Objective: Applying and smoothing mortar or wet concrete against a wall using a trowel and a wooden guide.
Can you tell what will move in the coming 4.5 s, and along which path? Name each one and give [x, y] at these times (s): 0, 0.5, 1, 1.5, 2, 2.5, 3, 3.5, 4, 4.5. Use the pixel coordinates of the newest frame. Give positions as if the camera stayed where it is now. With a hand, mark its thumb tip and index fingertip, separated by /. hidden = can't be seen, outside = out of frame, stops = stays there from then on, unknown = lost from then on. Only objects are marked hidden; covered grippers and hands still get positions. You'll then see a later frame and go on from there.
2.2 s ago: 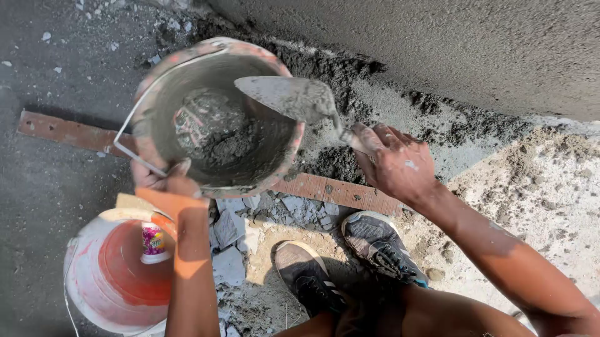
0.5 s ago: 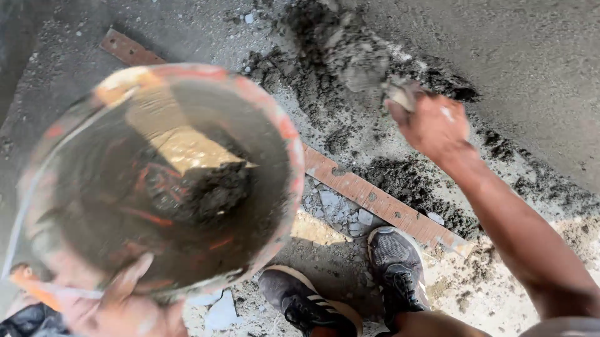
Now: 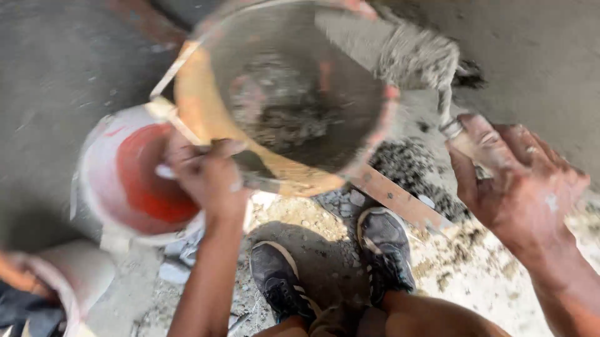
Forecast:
mortar-coated orange bucket: [286, 94] [206, 78] [320, 194] [318, 217] stops
steel trowel with wooden handle: [427, 66] [537, 196] [460, 149] [434, 122] [388, 115] [326, 70] [346, 151] [359, 164] [317, 83] [327, 92]
small purple printed plastic cup: [177, 165] [177, 165] [177, 165] [177, 165] [179, 170] [180, 184] [162, 203] [170, 192] stops
left hand: [228, 142]/[198, 128] [132, 153]/[127, 144] [255, 208]/[244, 177] [145, 207]/[154, 209] [177, 183]/[166, 185] [163, 194]/[144, 184] [144, 215]/[129, 206] [153, 204]/[134, 195] [147, 204]/[132, 199] [145, 205]/[125, 201]
right hand: [455, 148]/[475, 130] [547, 238]/[559, 236] [467, 189]/[479, 189] [447, 174]/[458, 177] [414, 144]/[419, 143] [327, 82]/[345, 84] [404, 174]/[399, 155] [406, 150]/[388, 167] [333, 83]/[323, 104] [353, 99]/[344, 116]

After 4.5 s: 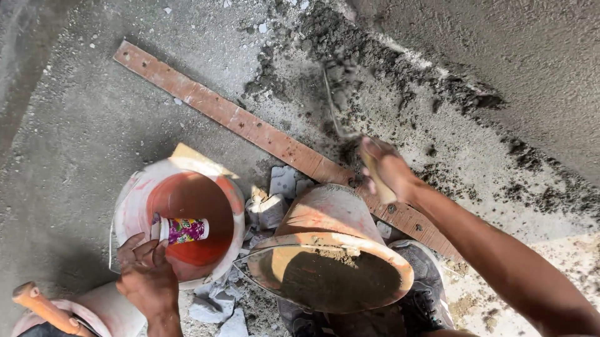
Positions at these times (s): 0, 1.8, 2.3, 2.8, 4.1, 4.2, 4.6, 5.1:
mortar-coated orange bucket: [330, 255] [330, 255] [330, 255] [330, 255] [321, 257] [319, 236] [318, 229] [333, 214]
steel trowel with wooden handle: [343, 131] hidden [519, 290] [507, 264] [597, 206] [534, 221] [352, 210] [345, 229]
small purple printed plastic cup: [184, 229] [270, 326] [299, 323] [182, 294] [221, 223] stops
left hand: [163, 241]/[144, 237] outside outside [187, 308]/[193, 290] [280, 237]/[275, 239] [280, 226]/[266, 237] [285, 205]/[264, 230] [307, 182]/[283, 205]

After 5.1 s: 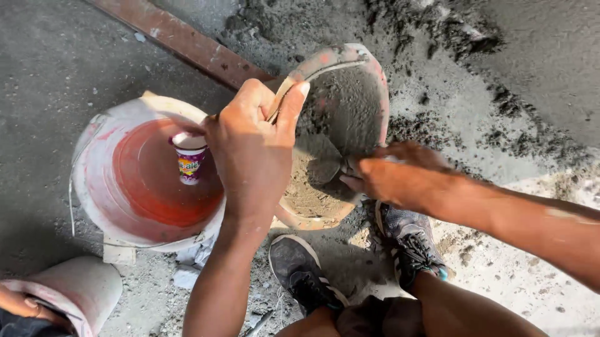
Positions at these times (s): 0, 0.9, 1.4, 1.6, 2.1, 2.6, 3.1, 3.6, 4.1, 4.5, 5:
mortar-coated orange bucket: [326, 137] [345, 134] [325, 139] [327, 138] [334, 139] [337, 148] [337, 145] [339, 139] [322, 147] stops
steel trowel with wooden handle: [328, 164] [376, 126] [353, 123] [345, 122] [358, 121] [360, 126] [348, 149] [368, 133] [445, 93] [393, 17] [375, 99]
left hand: [301, 90]/[272, 123] [330, 93]/[295, 129] [306, 92]/[280, 127] [311, 91]/[284, 127] [320, 89]/[289, 125] [329, 93]/[297, 130] [327, 92]/[297, 120] [324, 99]/[297, 118] [269, 104]/[248, 124] [261, 92]/[241, 119] [298, 85]/[278, 115]
right hand: [377, 185]/[375, 176] [401, 158]/[420, 155] [393, 160]/[380, 133] [395, 167]/[379, 155] [397, 143]/[390, 129] [406, 154]/[370, 130] [417, 168]/[394, 151] [407, 153]/[401, 136] [465, 104]/[462, 112] [410, 37]/[423, 59] [418, 146]/[419, 121]

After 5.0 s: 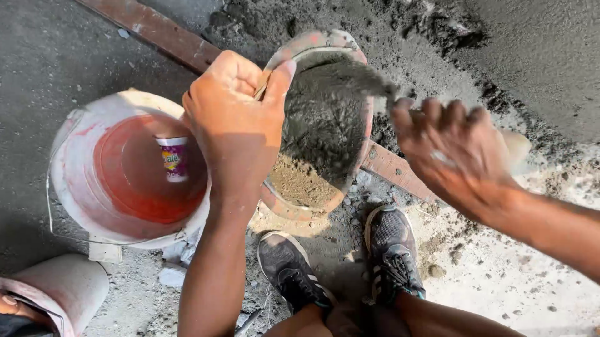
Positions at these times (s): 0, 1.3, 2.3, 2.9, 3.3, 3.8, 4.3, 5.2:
mortar-coated orange bucket: [311, 126] [323, 132] [309, 128] [303, 124] [325, 127] [284, 193] [274, 204] [287, 204]
steel trowel with wooden handle: [370, 84] [341, 142] [337, 148] [411, 102] [349, 146] [367, 159] [386, 65] outside
left hand: [285, 62]/[263, 92] [321, 69]/[292, 94] [287, 69]/[261, 97] [281, 72]/[256, 105] [301, 88]/[279, 126] [229, 204]/[234, 225] [241, 213]/[242, 220] [249, 214]/[242, 225]
right hand: [412, 135]/[414, 109] [413, 142]/[401, 127] [381, 150]/[399, 146] [469, 113]/[478, 97] [383, 164]/[402, 159] [418, 174]/[420, 149] [428, 67]/[432, 83] [489, 17]/[515, 38]

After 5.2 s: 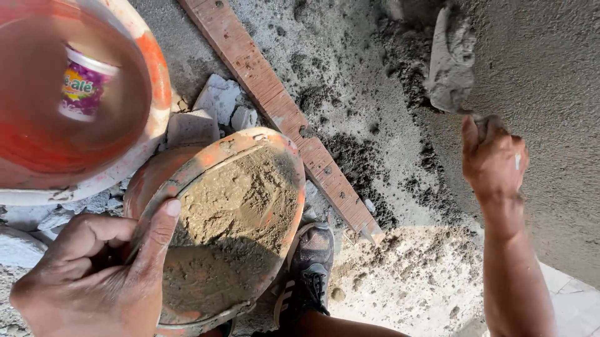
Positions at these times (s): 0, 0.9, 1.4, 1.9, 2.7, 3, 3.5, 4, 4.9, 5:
mortar-coated orange bucket: [217, 229] [204, 238] [222, 199] [230, 201] [202, 219] [212, 217] [212, 219] [207, 222] [217, 216] [218, 219]
steel trowel with wooden handle: [455, 84] [411, 135] [264, 195] [277, 205] [481, 148] [397, 98] [464, 110] [345, 197] [390, 88] [384, 66]
left hand: [155, 230]/[135, 243] [163, 219]/[139, 249] [208, 204]/[181, 230] [160, 197]/[137, 228] [124, 215]/[104, 248] [131, 220]/[113, 245] [142, 207]/[121, 236] [139, 213]/[118, 242] [147, 199]/[129, 225] [146, 196]/[128, 221]
right hand: [469, 119]/[476, 145] [440, 186]/[441, 189] [317, 240]/[299, 219] [362, 246]/[331, 229] [510, 181]/[502, 192] [416, 124]/[427, 146] [483, 146]/[487, 178] [402, 197]/[395, 208] [405, 112]/[413, 135] [402, 90]/[411, 114]

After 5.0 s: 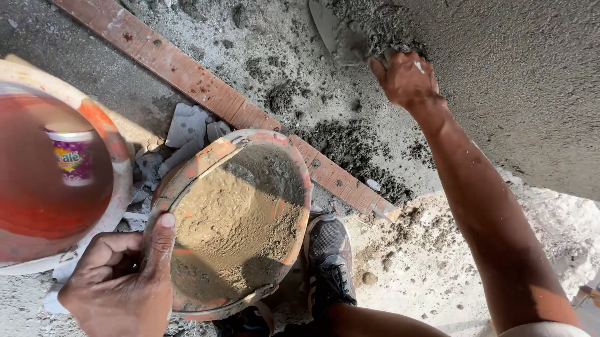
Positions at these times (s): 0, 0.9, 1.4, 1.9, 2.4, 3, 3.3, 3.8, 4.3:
mortar-coated orange bucket: [230, 225] [229, 229] [208, 174] [201, 197] [197, 241] [202, 238] [199, 239] [194, 240] [188, 211]
steel trowel with wooden handle: [347, 45] [491, 28] [297, 127] [264, 183] [322, 55] [304, 7] [378, 20] [295, 62] [307, 179]
left hand: [164, 220]/[156, 245] [178, 220]/[166, 243] [206, 195]/[185, 229] [106, 232]/[109, 265] [145, 258]/[142, 286] [141, 260]/[140, 291] [148, 254]/[144, 285] [148, 252]/[142, 282] [167, 230]/[152, 259]
right hand: [370, 61]/[388, 80] [423, 120]/[419, 123] [335, 173]/[331, 155] [348, 195]/[327, 168] [360, 81]/[362, 97] [326, 25]/[343, 51] [407, 57]/[423, 83] [324, 92]/[327, 107] [367, 213]/[364, 196]

